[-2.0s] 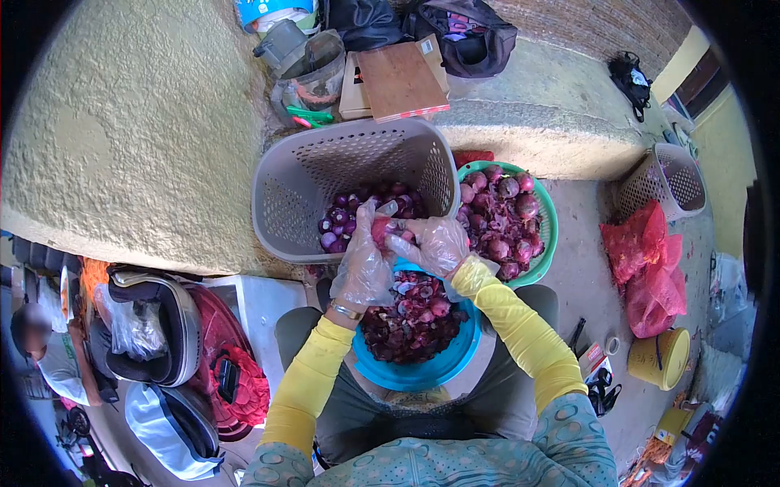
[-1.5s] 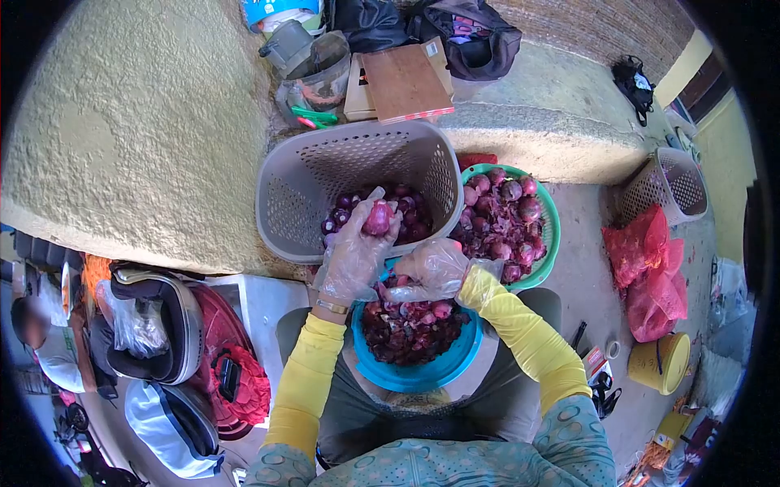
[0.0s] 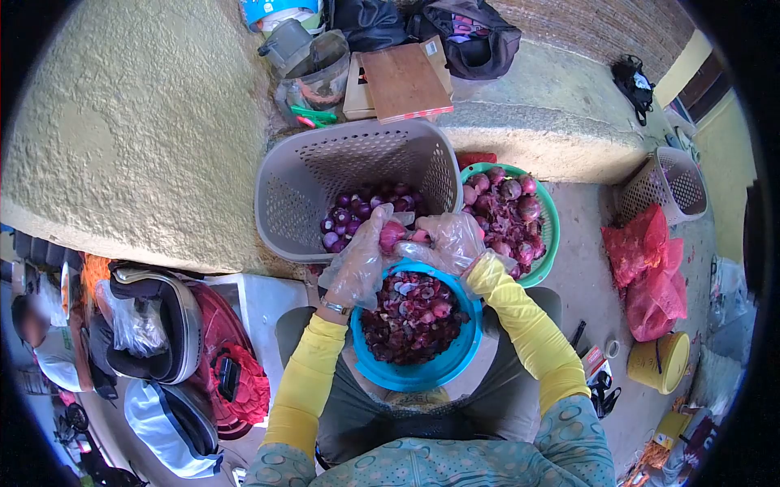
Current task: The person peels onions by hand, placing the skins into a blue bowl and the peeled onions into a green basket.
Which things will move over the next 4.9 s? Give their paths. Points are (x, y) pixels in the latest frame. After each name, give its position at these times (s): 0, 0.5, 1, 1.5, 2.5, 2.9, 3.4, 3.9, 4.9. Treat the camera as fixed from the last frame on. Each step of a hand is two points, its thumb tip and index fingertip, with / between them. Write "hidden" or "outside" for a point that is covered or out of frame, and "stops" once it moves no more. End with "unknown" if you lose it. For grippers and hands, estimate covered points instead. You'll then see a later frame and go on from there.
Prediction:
small knife with pink handle: (418, 236) (415, 256) (417, 244) (419, 237) (422, 232) (419, 236) (457, 249) (420, 231) (413, 245)
left hand: (376, 209)/(399, 220) (373, 207)/(391, 207) (379, 213)/(390, 205) (396, 222)/(408, 212) (387, 215)/(404, 211) (399, 227)/(406, 214) (374, 209)/(389, 202) (375, 204)/(395, 205) (374, 204)/(397, 208)
right hand: (401, 252)/(424, 239) (394, 271)/(416, 257) (396, 271)/(417, 247) (400, 258)/(421, 236) (403, 255)/(430, 235) (401, 249)/(423, 237) (396, 294)/(414, 277) (397, 256)/(424, 235) (396, 254)/(412, 247)

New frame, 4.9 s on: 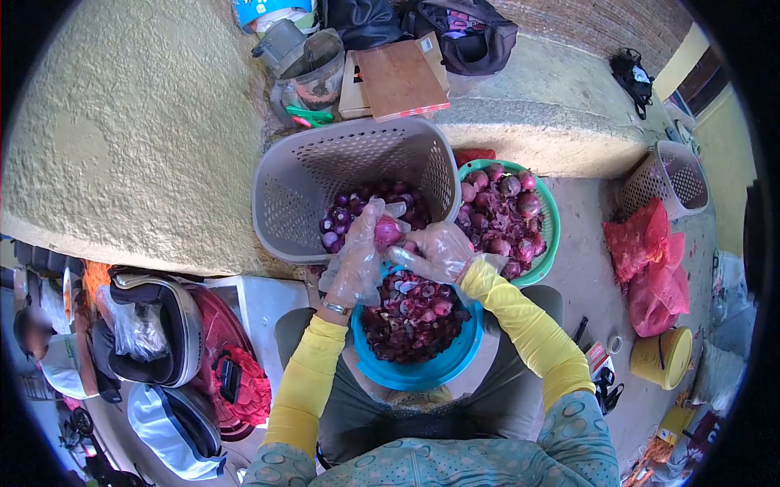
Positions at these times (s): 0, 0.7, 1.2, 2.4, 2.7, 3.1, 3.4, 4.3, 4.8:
small knife with pink handle: (411, 245) (415, 226) (415, 228) (413, 243) (413, 234) (414, 232) (417, 236) (452, 248) (410, 247)
left hand: (370, 204)/(394, 208) (371, 207)/(397, 207) (373, 208)/(394, 207) (380, 216)/(396, 209) (369, 208)/(393, 204) (383, 214)/(408, 213) (393, 226)/(407, 216) (371, 212)/(387, 208) (381, 221)/(389, 204)
right hand: (392, 255)/(409, 246) (399, 238)/(419, 232) (400, 236)/(419, 238) (395, 257)/(411, 244) (396, 259)/(416, 240) (399, 248)/(411, 227) (401, 247)/(420, 235) (393, 297)/(413, 280) (392, 277)/(412, 250)

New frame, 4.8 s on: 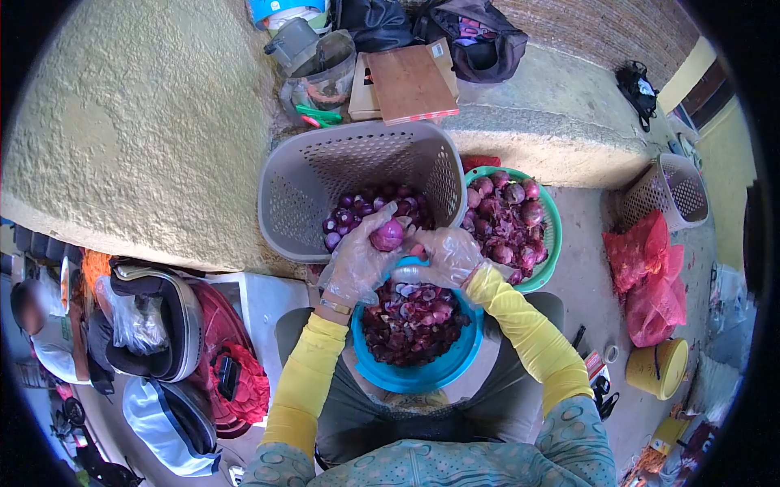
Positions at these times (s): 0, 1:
right hand: (398, 279)/(418, 253) (401, 260)/(413, 233)

